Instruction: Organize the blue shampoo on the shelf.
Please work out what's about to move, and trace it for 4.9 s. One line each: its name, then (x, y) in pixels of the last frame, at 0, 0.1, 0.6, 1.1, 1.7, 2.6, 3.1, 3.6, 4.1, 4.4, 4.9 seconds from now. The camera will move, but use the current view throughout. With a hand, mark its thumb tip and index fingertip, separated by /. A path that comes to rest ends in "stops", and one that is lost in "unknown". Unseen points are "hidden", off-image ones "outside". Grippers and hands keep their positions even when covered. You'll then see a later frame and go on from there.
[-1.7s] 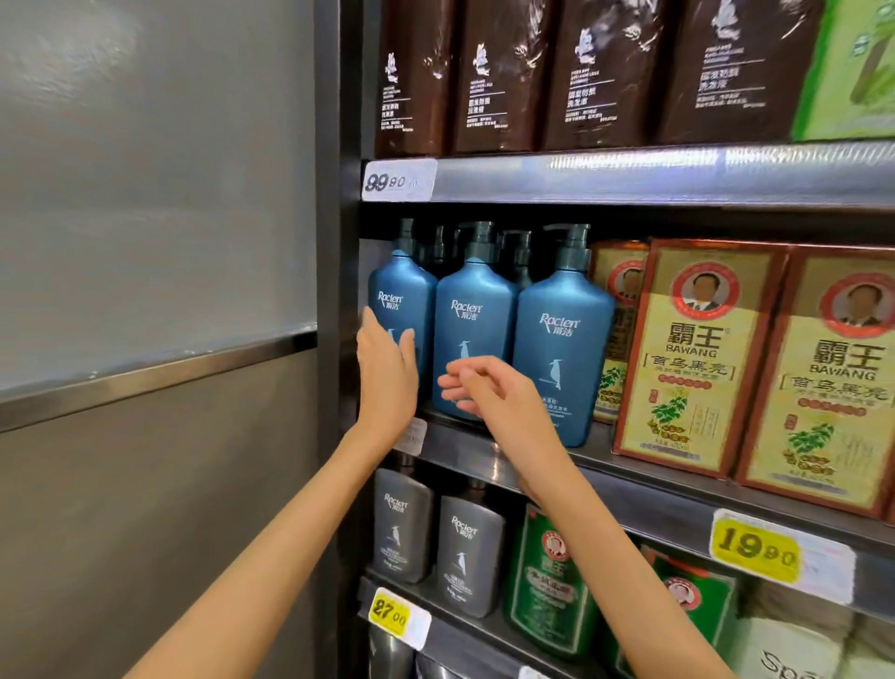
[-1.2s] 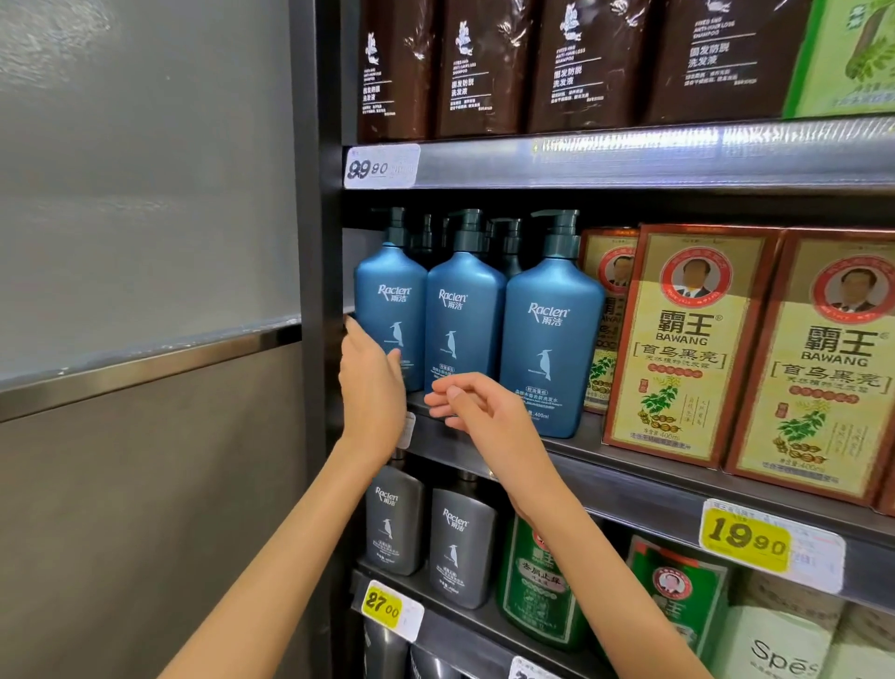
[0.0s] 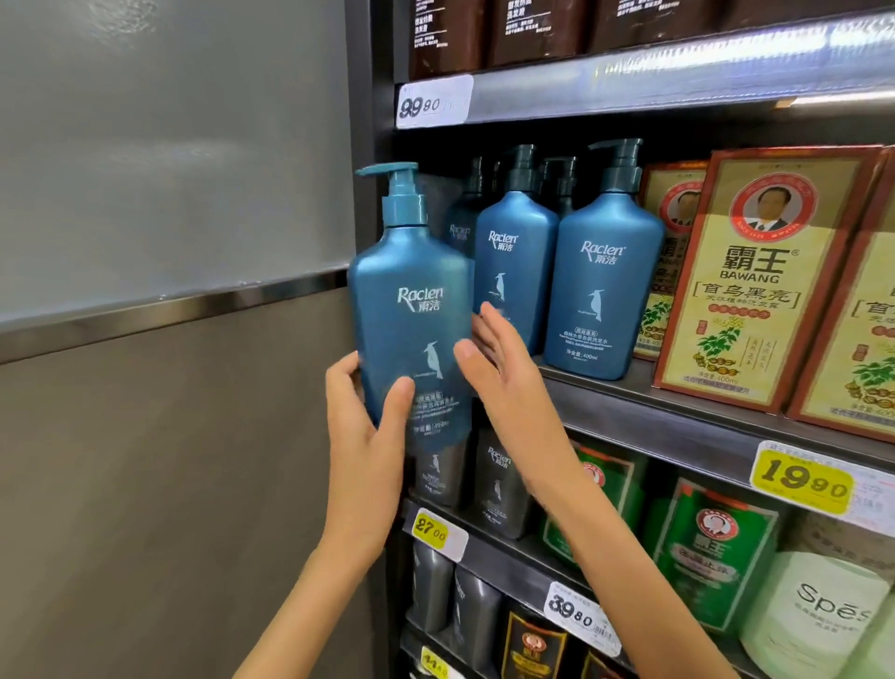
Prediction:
blue shampoo pump bottle: (414, 329) (425, 371) (468, 399) (481, 401) (456, 394) (435, 442) (418, 432) (418, 391) (445, 280) (435, 273) (438, 269)
left hand: (409, 372)/(386, 350) (407, 410)/(403, 385) (491, 495)/(417, 391) (482, 471)/(486, 411) (515, 470)/(408, 382) (428, 495)/(422, 433) (407, 457)/(419, 404) (429, 427)/(412, 396) (423, 312)/(412, 272) (426, 319)/(400, 269) (465, 334)/(405, 271)
right hand: (452, 343)/(462, 300) (450, 352)/(429, 335) (467, 373)/(472, 359) (503, 338)/(474, 337) (445, 364)/(473, 361) (432, 486)/(446, 427) (420, 442)/(409, 419) (423, 390)/(424, 386) (447, 287)/(464, 279) (435, 284)/(458, 265) (436, 278)/(463, 261)

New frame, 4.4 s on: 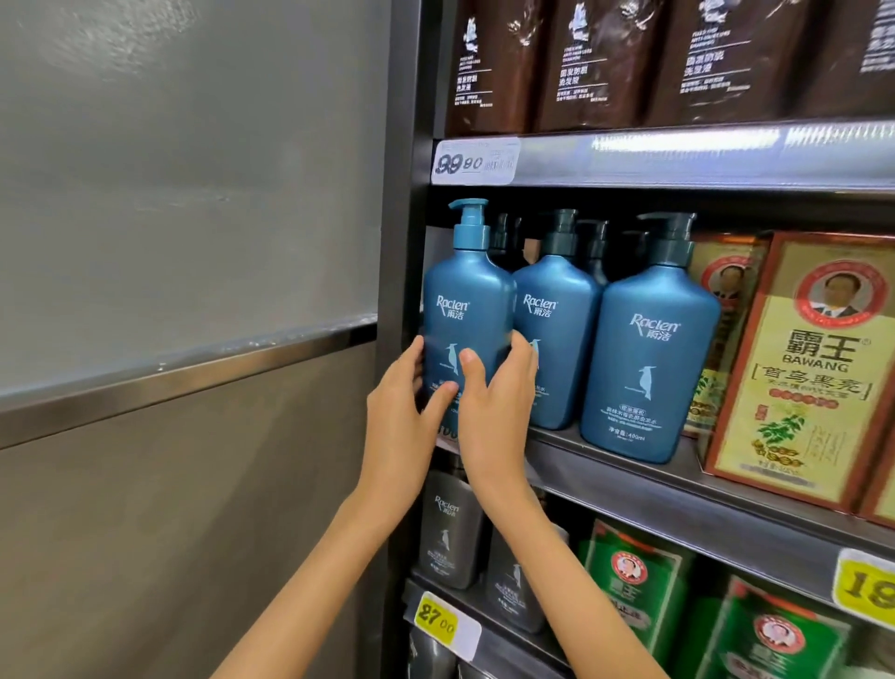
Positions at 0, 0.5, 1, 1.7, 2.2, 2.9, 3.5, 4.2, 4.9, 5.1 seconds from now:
blue shampoo pump bottle: (466, 336) (468, 331) (468, 327) (463, 313) stops
blue shampoo pump bottle: (552, 333) (552, 333) (552, 333) (552, 333) (552, 333) (540, 334) (544, 359) outside outside outside
left hand: (454, 386)/(426, 330) (496, 404)/(430, 331) (501, 385)/(436, 332) (489, 384)/(419, 326) (488, 386)/(423, 327) (427, 399)/(437, 370) (479, 442)/(459, 391) outside outside outside/(511, 659)
right hand: (467, 349)/(490, 328) (468, 343)/(494, 323) (494, 366)/(518, 331) (539, 390)/(524, 376) (548, 366)/(534, 348) (555, 278)/(561, 256) (527, 328)/(581, 275) (632, 659)/(572, 638) (588, 619)/(555, 608) (582, 627)/(568, 605)

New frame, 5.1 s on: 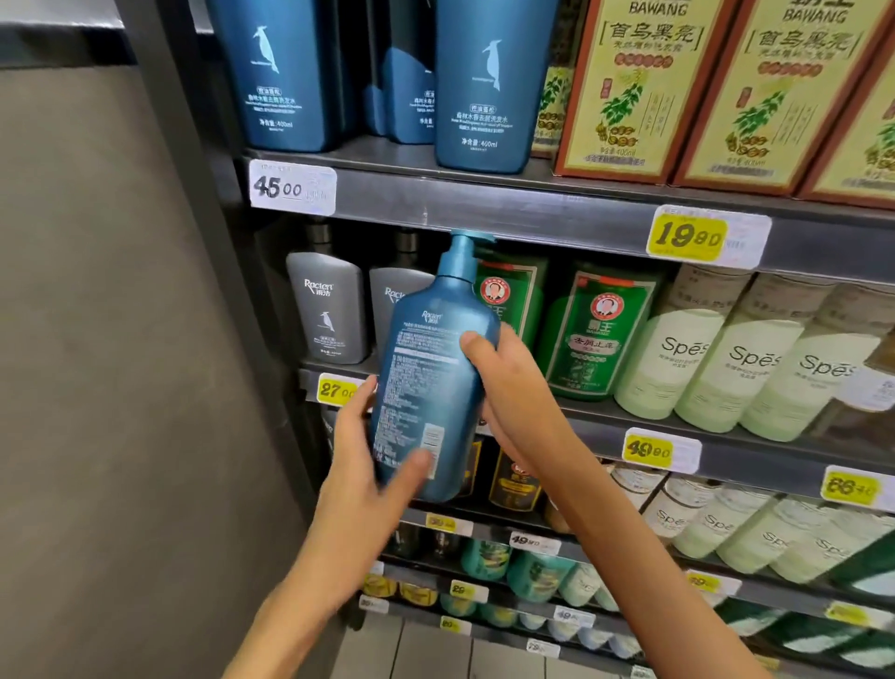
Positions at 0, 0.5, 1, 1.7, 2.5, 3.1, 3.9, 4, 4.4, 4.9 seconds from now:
blue shampoo pump bottle: (434, 382) (398, 379) (380, 368) (316, 400) (361, 38) (368, 30) (377, 24) stops
left hand: (446, 452)/(393, 372) (409, 439)/(418, 400) (381, 414)/(363, 363) (298, 378)/(353, 378) (327, 97)/(326, 57) (375, 130)/(347, 65) (378, 122)/(329, 81) (378, 120)/(332, 83) (370, 121)/(332, 84) (344, 126)/(336, 87)
right hand: (453, 334)/(441, 324) (397, 335)/(384, 335) (402, 409)/(399, 354) (322, 372)/(315, 397) (380, 81)/(396, 33) (389, 81)/(415, 33) (394, 138)/(426, 99) (393, 134)/(421, 106) (433, 115)/(444, 78) outside

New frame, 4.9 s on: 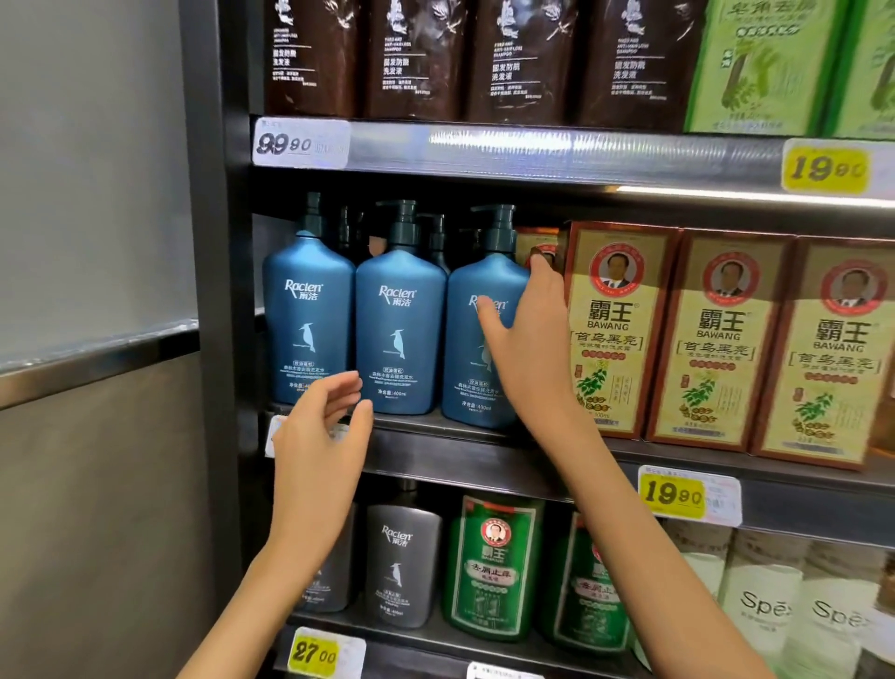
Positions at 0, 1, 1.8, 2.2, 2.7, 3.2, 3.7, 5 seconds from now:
blue shampoo pump bottle: (488, 333) (523, 505) (543, 523) (535, 498) (532, 533) (505, 600) (514, 600) (492, 337)
left hand: (366, 400)/(363, 371) (521, 570)/(502, 532) (528, 623)/(547, 560) (594, 611)/(484, 495) (537, 590)/(521, 540) (471, 671)/(471, 612) (519, 583)/(530, 554) (472, 405)/(443, 353)
right hand: (482, 293)/(536, 248) (546, 492)/(518, 445) (554, 490)/(521, 463) (522, 484)/(563, 464) (544, 522)/(526, 493) outside/(513, 588) (544, 598)/(478, 598) (496, 401)/(520, 363)

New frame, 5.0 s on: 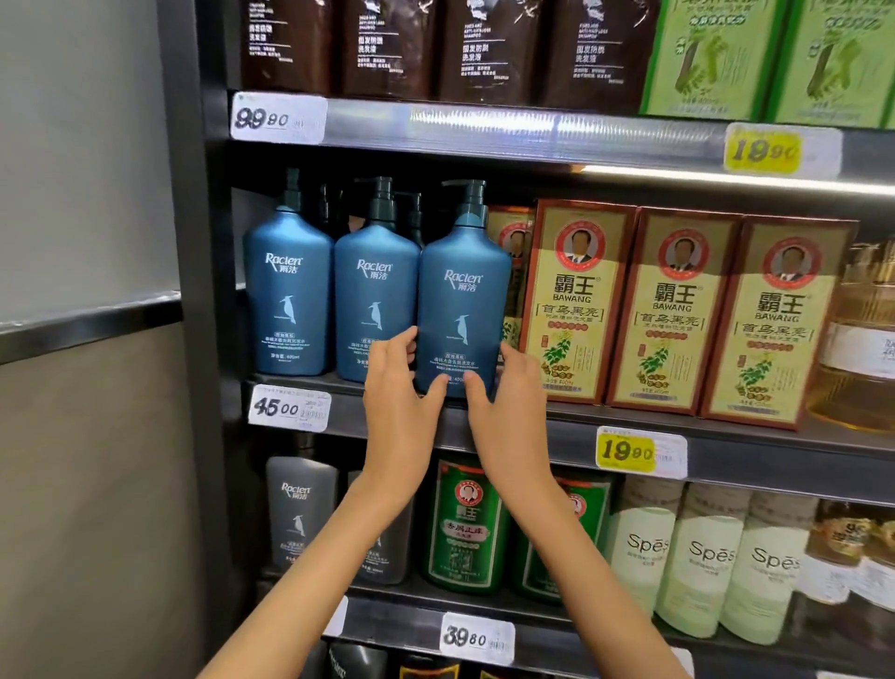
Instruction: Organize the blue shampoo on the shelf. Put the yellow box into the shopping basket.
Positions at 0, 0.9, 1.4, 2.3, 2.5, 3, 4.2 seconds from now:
yellow Bawang box: (573, 301) (573, 301) (579, 304) (598, 407) (594, 510) (647, 580) outside
left hand: (445, 373)/(417, 324) (548, 377)/(524, 358) (553, 358)/(504, 308) (534, 471)/(527, 402) (542, 541)/(555, 493) outside/(606, 566) outside
right hand: (467, 368)/(491, 334) (580, 352)/(574, 340) (604, 379)/(594, 368) (647, 429)/(585, 407) (626, 510)/(579, 470) (714, 601)/(633, 537) outside

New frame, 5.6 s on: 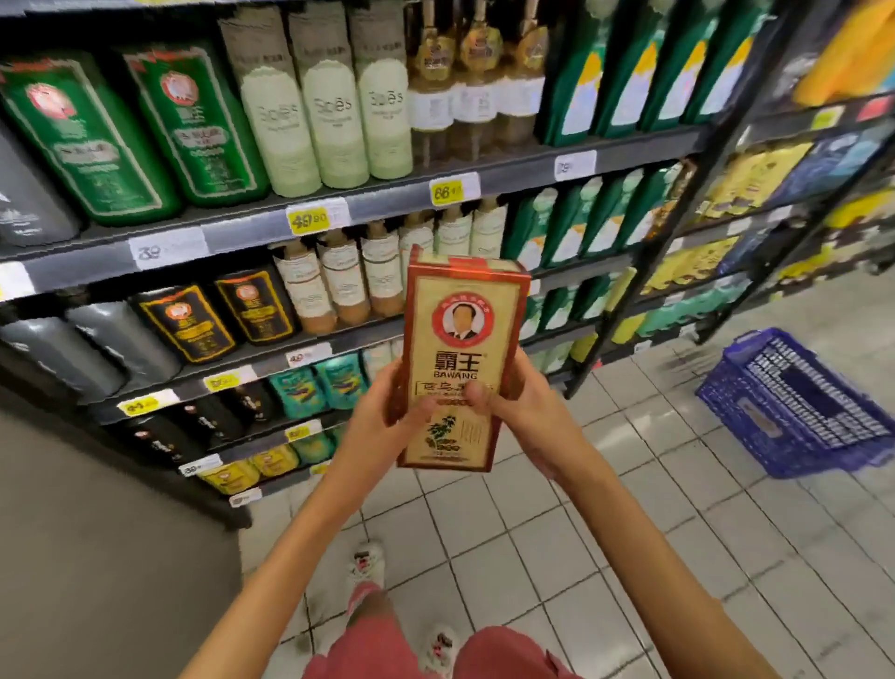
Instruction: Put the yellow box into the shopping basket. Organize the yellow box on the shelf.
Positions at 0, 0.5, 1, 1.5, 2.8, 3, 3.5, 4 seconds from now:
yellow Bawang box: (457, 364) (680, 362) (825, 344) (886, 394) (727, 461) stops
left hand: (437, 398)/(434, 358) (701, 340)/(696, 337) (854, 278)/(858, 288) outside (761, 421)/(756, 422) (755, 425)/(751, 421) (813, 365)/(807, 367) outside/(886, 246)
right hand: (460, 388)/(468, 343) (709, 357)/(696, 351) (877, 284)/(855, 290) outside (777, 434)/(772, 436) (772, 438)/(770, 442) (848, 378)/(841, 384) outside

